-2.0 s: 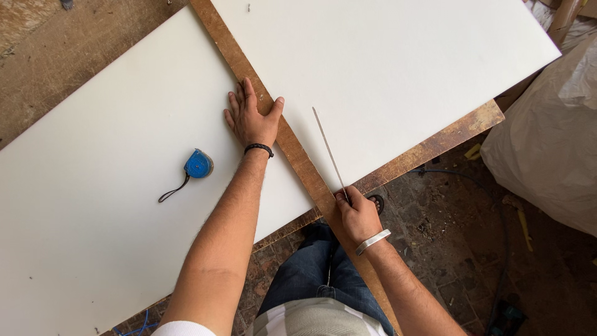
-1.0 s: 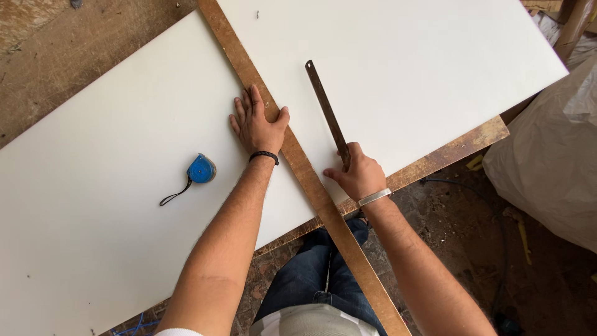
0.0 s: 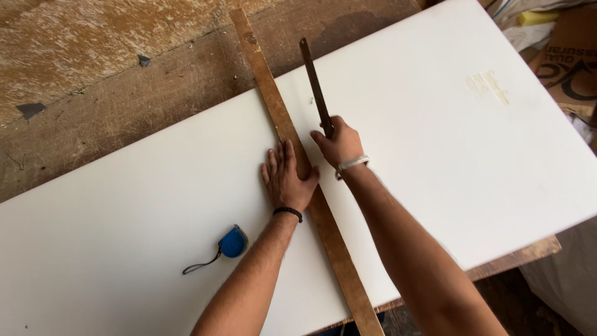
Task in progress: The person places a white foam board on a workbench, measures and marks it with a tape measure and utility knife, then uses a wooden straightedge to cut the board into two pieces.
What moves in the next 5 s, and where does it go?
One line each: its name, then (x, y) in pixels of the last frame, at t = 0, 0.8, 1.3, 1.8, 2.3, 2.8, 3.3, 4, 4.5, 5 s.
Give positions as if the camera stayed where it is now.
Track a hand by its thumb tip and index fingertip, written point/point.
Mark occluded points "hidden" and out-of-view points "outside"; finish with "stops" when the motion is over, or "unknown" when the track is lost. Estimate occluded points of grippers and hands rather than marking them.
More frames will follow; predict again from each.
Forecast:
long wooden straightedge: (312, 191) (306, 187) (305, 185) (303, 177) (302, 182) (320, 205) (327, 222) (336, 223) (322, 214) (313, 196)
thin steel cutting blade: (320, 98) (306, 87) (292, 117) (277, 102) (303, 157) (327, 200) (366, 285) outside (314, 148) (282, 107)
left hand: (317, 170)/(287, 141) (314, 171)/(284, 143) (314, 196)/(285, 144) (309, 199)/(285, 143) (308, 199)/(286, 137) (328, 248)/(312, 193) (330, 248)/(315, 213) (335, 245)/(318, 188) (342, 271)/(319, 204) (340, 272)/(314, 203)
right hand: (313, 134)/(326, 128) (315, 109)/(311, 114) (309, 152)/(311, 129) (283, 123)/(282, 103) (308, 176)/(306, 152) (335, 215)/(328, 191) (370, 308)/(369, 280) outside (328, 189)/(329, 163) (285, 120)/(284, 103)

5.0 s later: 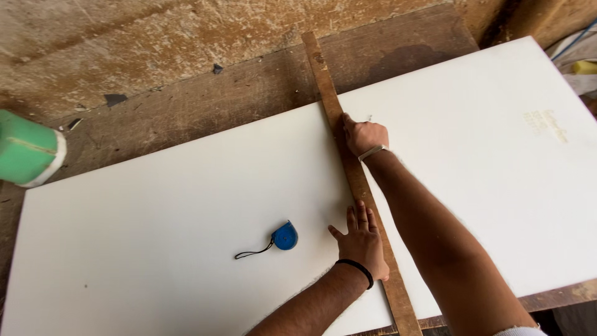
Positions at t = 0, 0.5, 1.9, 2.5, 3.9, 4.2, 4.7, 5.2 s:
long wooden straightedge: (365, 201) (371, 214) (409, 200) outside outside outside stops
thin steel cutting blade: (343, 117) (381, 211) outside outside outside outside outside (478, 258)
left hand: (382, 278)/(365, 208) (382, 269)/(370, 210) (416, 253)/(395, 229) outside outside outside outside/(454, 317) (382, 257)/(372, 240)
right hand: (345, 129)/(345, 114) (381, 232)/(384, 204) outside outside outside outside outside (484, 334)/(483, 306)

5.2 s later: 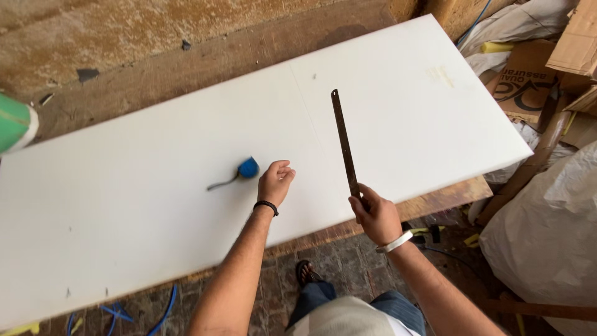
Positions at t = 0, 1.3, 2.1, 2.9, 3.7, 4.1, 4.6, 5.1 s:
thin steel cutting blade: (346, 150) (295, 75) (325, 156) (352, 228) (367, 267) (376, 284) (353, 206) (325, 157)
left hand: (293, 172)/(287, 163) (300, 158)/(286, 142) (298, 155)/(284, 137) (327, 213)/(310, 190) (327, 213)/(310, 189) (327, 213)/(310, 190) (280, 191)/(267, 171) (258, 175)/(244, 159)
right hand: (351, 200)/(354, 186) (304, 101)/(304, 86) (329, 169)/(325, 153) (356, 247)/(354, 226) (379, 305)/(378, 283) outside/(396, 320) (363, 264)/(370, 252) (336, 206)/(335, 200)

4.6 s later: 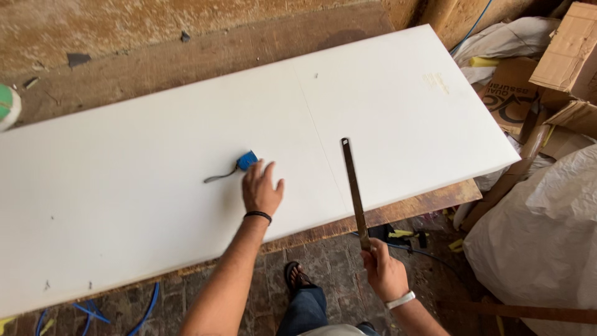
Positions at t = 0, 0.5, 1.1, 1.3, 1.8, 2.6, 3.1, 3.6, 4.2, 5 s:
thin steel cutting blade: (355, 197) (329, 150) (293, 62) (286, 52) (282, 37) outside (353, 153) (306, 158) (512, 110) (433, 130)
blue tape measure: (247, 161) (249, 156) (205, 110) hidden hidden hidden (241, 222) (299, 193) (307, 154) (309, 151)
large white foam board: (252, 154) (252, 154) (252, 154) (257, 154) (258, 150) (200, 7) (246, 136) (259, 139) stops
left hand: (285, 182)/(273, 162) (263, 166)/(250, 150) (221, 113)/(218, 110) (215, 98)/(207, 89) (207, 95)/(198, 92) (120, 43)/(123, 52) (255, 220)/(252, 217) (307, 188)/(306, 188) (315, 163)/(312, 163) (312, 159)/(311, 161)
right hand: (364, 253)/(371, 241) (338, 198)/(338, 192) (316, 80)/(314, 81) (312, 65)/(309, 63) (304, 50)/(310, 53) outside (354, 183)/(352, 183) (319, 193)/(319, 199) (480, 126)/(480, 128) (424, 155)/(422, 150)

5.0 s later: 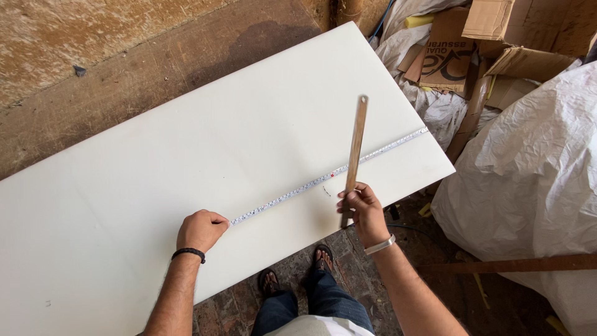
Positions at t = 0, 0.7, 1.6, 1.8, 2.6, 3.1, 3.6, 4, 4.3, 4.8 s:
thin steel cutting blade: (354, 161) (292, 256) (280, 256) (280, 257) (280, 259) (284, 245) (239, 197) (225, 171) (223, 162) (224, 155)
blue tape measure: (213, 227) (212, 228) (211, 229) (211, 227) (211, 228) (205, 202) (151, 117) (147, 104) (153, 110) (154, 114)
left hand: (225, 225)/(226, 227) (233, 218)/(232, 220) (234, 219)/(232, 222) (235, 219)/(232, 222) (235, 219)/(233, 221) (230, 196)/(232, 197) (181, 123)/(183, 126) (176, 114)/(178, 116) (183, 118)/(183, 119) (183, 120)/(181, 123)
right hand: (350, 192)/(347, 186) (289, 262)/(294, 238) (278, 264)/(278, 242) (278, 264)/(278, 243) (280, 265)/(281, 247) (279, 255)/(284, 235) (232, 192)/(236, 175) (217, 165)/(220, 150) (215, 158)/(216, 143) (218, 149)/(218, 136)

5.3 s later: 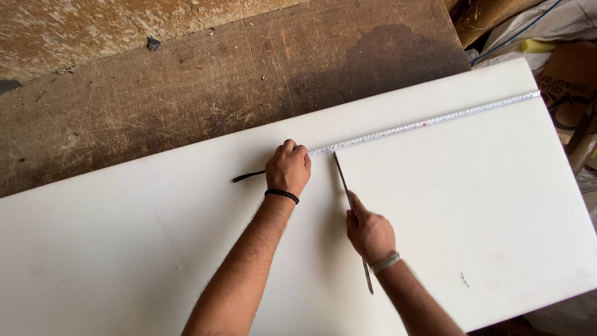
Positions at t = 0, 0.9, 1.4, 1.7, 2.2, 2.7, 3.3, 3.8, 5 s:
long wooden straightedge: outside outside outside outside outside outside outside outside (352, 211)
thin steel cutting blade: (355, 221) (369, 240) (385, 257) (416, 306) outside outside outside outside outside
blue tape measure: (293, 159) (296, 160) (258, 229) (229, 274) (261, 289) stops
left hand: (306, 155)/(300, 155) (308, 155)/(308, 156) (274, 208)/(272, 207) (261, 238)/(248, 224) (421, 292)/(418, 270) outside outside outside/(556, 330) (368, 214)/(331, 185)
right hand: (350, 211)/(349, 190) (363, 232)/(364, 210) (382, 250)/(379, 249) (400, 295)/(404, 288) outside outside outside outside (400, 326)/(402, 326)

